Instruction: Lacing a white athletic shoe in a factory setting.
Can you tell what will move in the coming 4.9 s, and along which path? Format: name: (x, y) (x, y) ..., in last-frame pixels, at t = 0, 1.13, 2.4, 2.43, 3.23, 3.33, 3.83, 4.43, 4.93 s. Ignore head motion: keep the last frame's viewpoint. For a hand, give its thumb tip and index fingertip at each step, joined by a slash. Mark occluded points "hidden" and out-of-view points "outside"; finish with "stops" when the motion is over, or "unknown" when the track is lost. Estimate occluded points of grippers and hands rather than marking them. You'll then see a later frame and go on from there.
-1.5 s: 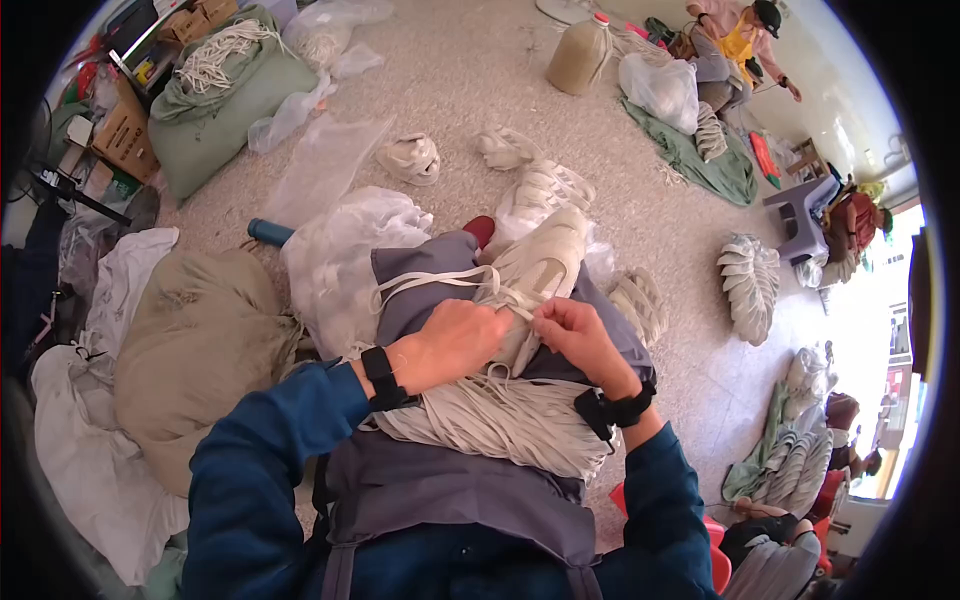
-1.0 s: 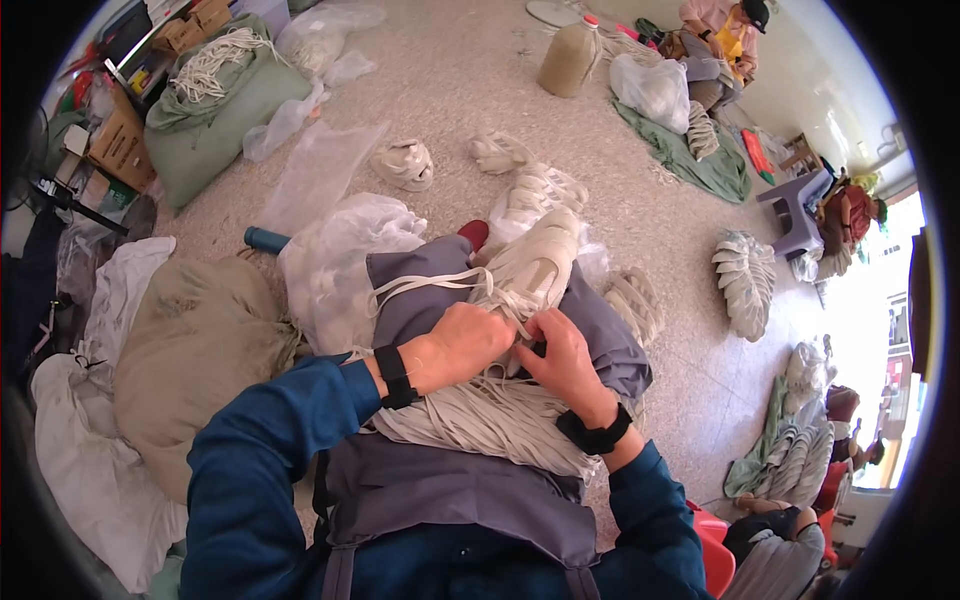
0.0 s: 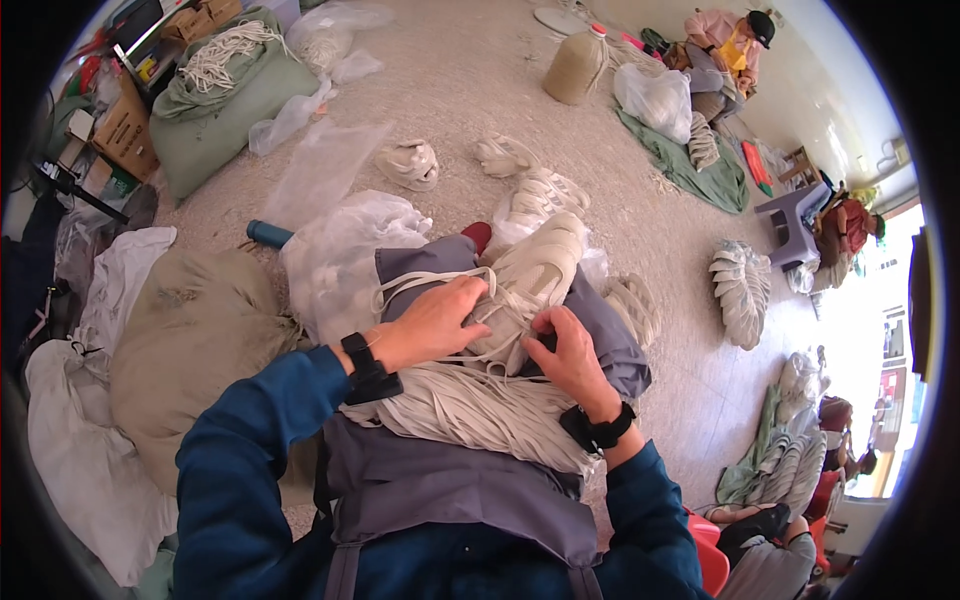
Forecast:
white flat shoelace: (490, 288) (496, 291) (515, 313) (515, 312) (519, 313) (513, 310) (509, 298) (515, 314) (514, 317)
left hand: (491, 325)/(485, 295) (485, 305)/(480, 307) (507, 301)/(503, 294) (508, 302)/(504, 287) (506, 311)/(509, 303) (491, 303)/(495, 295) (486, 268)/(482, 266) (509, 334)/(497, 327) (488, 317)/(483, 306)
right hand: (529, 341)/(541, 325) (506, 320)/(515, 322) (527, 338)/(541, 328) (526, 338)/(540, 328) (529, 336)/(537, 336) (529, 337)/(536, 337) (529, 336)/(536, 338) (528, 337)/(536, 338) (548, 341)/(556, 348)

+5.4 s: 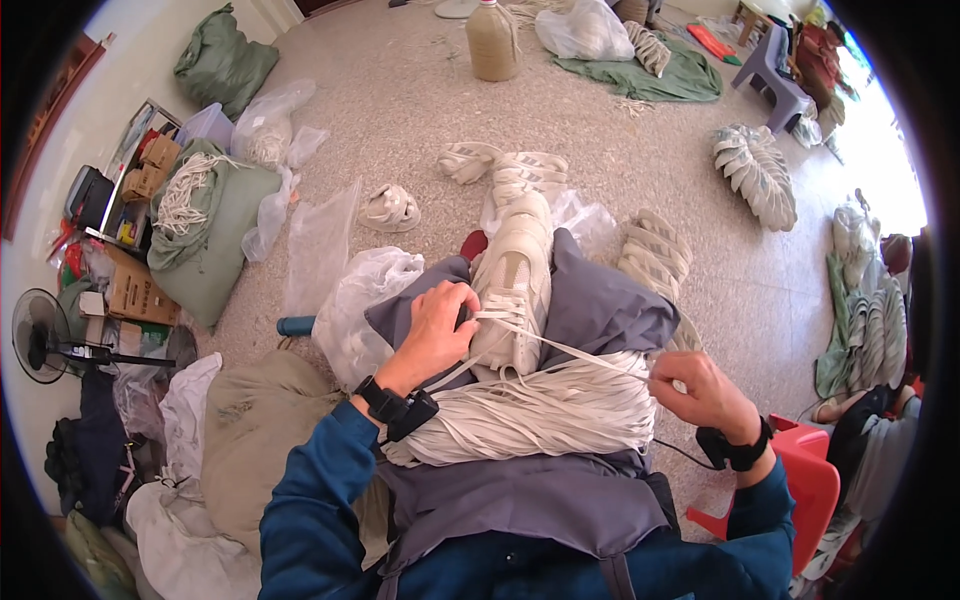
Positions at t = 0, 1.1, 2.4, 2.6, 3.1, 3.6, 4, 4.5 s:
white flat shoelace: (519, 328) (506, 327) (500, 321) (503, 320) (508, 319) (509, 316) (501, 320) (502, 312)
left hand: (475, 325)/(475, 310) (480, 312)/(489, 308) (219, 360)/(219, 361) (281, 340)/(279, 344) (476, 305)/(475, 307) (474, 310)/(473, 309) (485, 327)/(477, 322) (517, 351)/(520, 321)
right hand: (656, 386)/(667, 387) (565, 463)/(576, 457) (824, 325)/(815, 328) (820, 313)/(814, 304) (548, 337)/(545, 341) (543, 322)/(542, 328) (545, 339)/(548, 339) (548, 327)/(550, 324)

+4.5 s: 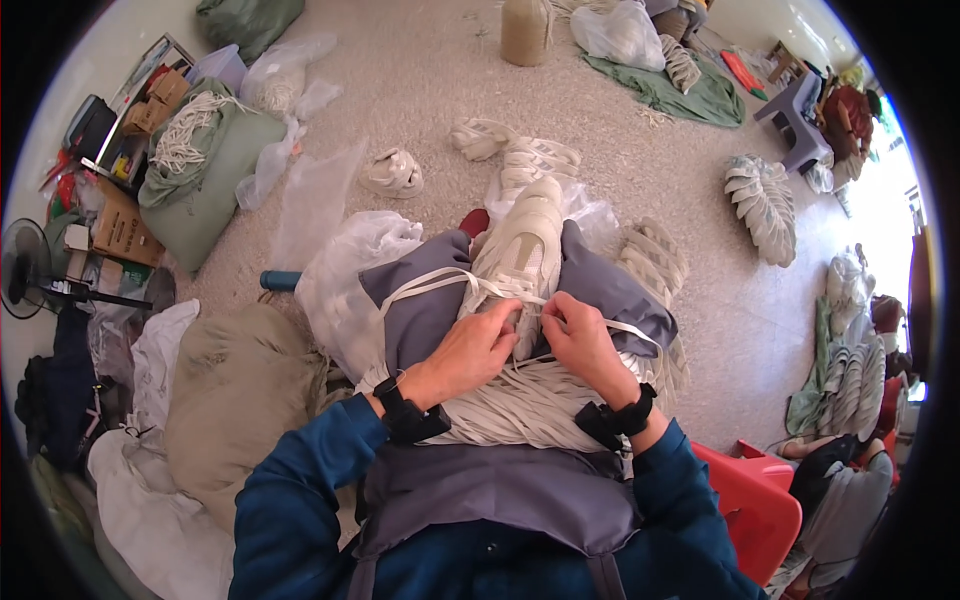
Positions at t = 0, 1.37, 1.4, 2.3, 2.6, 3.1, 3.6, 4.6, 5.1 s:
white flat shoelace: (502, 294) (495, 294) (495, 294) (492, 291) (496, 297) (469, 304) (498, 294) (507, 302) (500, 304)
left hand: (513, 336)/(520, 305) (516, 341)/(519, 308) (517, 341)/(521, 308) (515, 320)/(523, 313) (493, 324)/(497, 328) (352, 294)/(367, 301) (484, 322)/(479, 306) (490, 316)/(486, 302) (483, 316)/(478, 314)
right hand: (546, 316)/(549, 313) (540, 318)/(545, 314) (537, 318)/(542, 314) (525, 327)/(536, 327) (530, 325)/(542, 309) (538, 313)/(545, 295) (534, 308)/(529, 294) (530, 313)/(531, 324) (513, 329)/(530, 324)

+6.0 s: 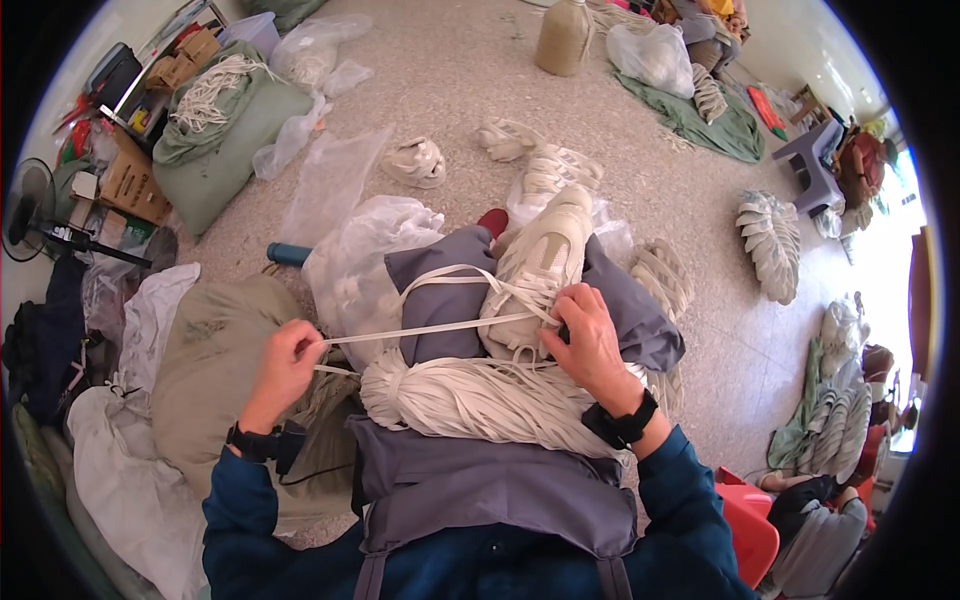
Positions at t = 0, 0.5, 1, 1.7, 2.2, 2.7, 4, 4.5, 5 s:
white athletic shoe: (537, 273) (542, 270) (548, 257) (551, 258) (552, 262) (548, 273) stops
white flat shoelace: (492, 312) (494, 299) (512, 280) (520, 267) (519, 274) (558, 287) (546, 307) (539, 294) (530, 301)
left hand: (325, 345)/(316, 345) (402, 354)/(394, 334) (497, 308)/(497, 284) (513, 276)/(511, 274) (514, 280)/(512, 276) (516, 271)/(516, 256) (514, 290)/(510, 277) (492, 345)/(484, 310) (493, 334)/(498, 333)
right hand: (547, 332)/(559, 317) (552, 327)/(561, 312) (543, 328)/(531, 299) (545, 306)/(533, 280) (544, 290)/(545, 285) (692, 371)/(695, 367) (614, 392)/(624, 395) (552, 339)/(559, 327) (561, 331)/(564, 331)

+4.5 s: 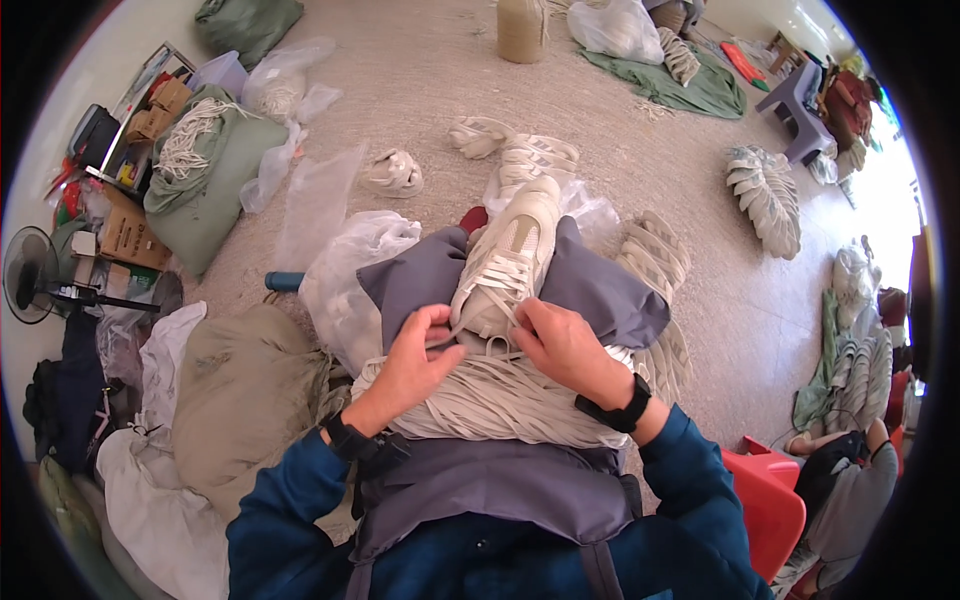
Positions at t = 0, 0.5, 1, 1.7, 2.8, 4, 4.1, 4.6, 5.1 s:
white athletic shoe: (509, 262) (504, 267) (504, 266) (497, 292) (505, 263) stops
white flat shoelace: (501, 289) (495, 297) (502, 290) (361, 235) (463, 283) (477, 296) (476, 295) (455, 281) (461, 278)
left hand: (462, 346)/(452, 312) (463, 335)/(471, 333) (474, 311)/(492, 306) (494, 292)/(514, 301) (498, 306)/(517, 298) stops
right hand: (521, 332)/(527, 319) (530, 322)/(534, 322) (532, 322)/(535, 320) (386, 231)/(367, 242) (522, 308)/(519, 302) (557, 328)/(556, 338) (581, 324)/(581, 334) (540, 220)/(537, 225) (505, 286)/(506, 280)

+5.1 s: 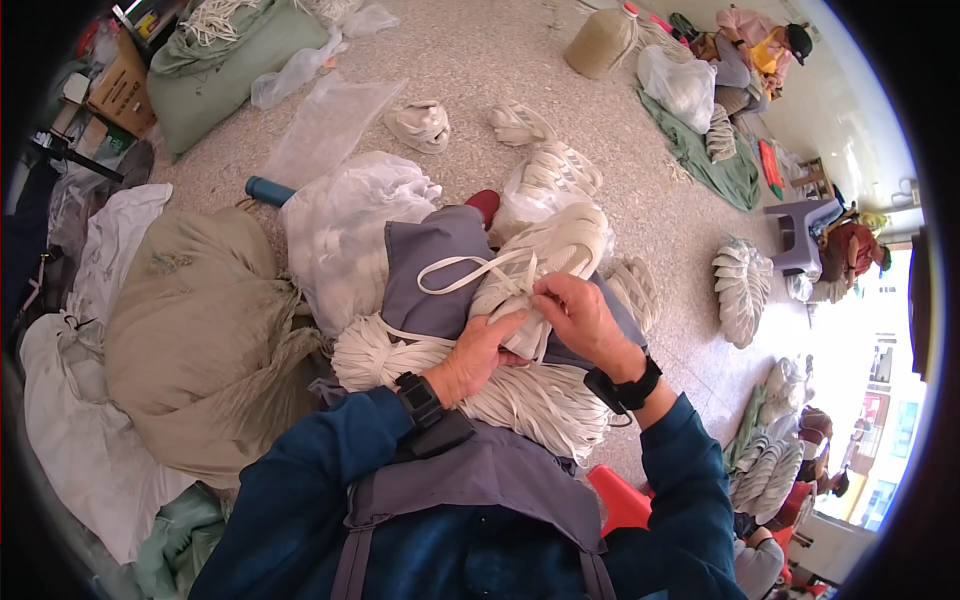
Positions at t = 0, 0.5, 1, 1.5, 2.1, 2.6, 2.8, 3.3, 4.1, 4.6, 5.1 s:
white flat shoelace: (499, 273) (498, 272) (497, 275) (496, 275) (499, 277) (503, 281) (518, 301) (535, 316) stops
left hand: (521, 313)/(531, 308) (519, 311)/(528, 305) (517, 312)/(528, 307) (517, 311)/(528, 309) (517, 307)/(528, 307) (524, 303)/(531, 298) (515, 302)/(525, 298) (508, 302)/(521, 299) (527, 358)/(526, 361) (526, 344)/(511, 362) (520, 358)/(503, 377)
right hand: (540, 298)/(541, 292) (536, 311)/(542, 307) (536, 297)/(538, 293) (532, 297)/(534, 293) (540, 301)/(546, 298) (550, 326)/(561, 335) (627, 376)/(629, 388) (642, 375)/(650, 378) (543, 345)/(542, 351) (526, 347)/(542, 348) (533, 346)/(543, 350)

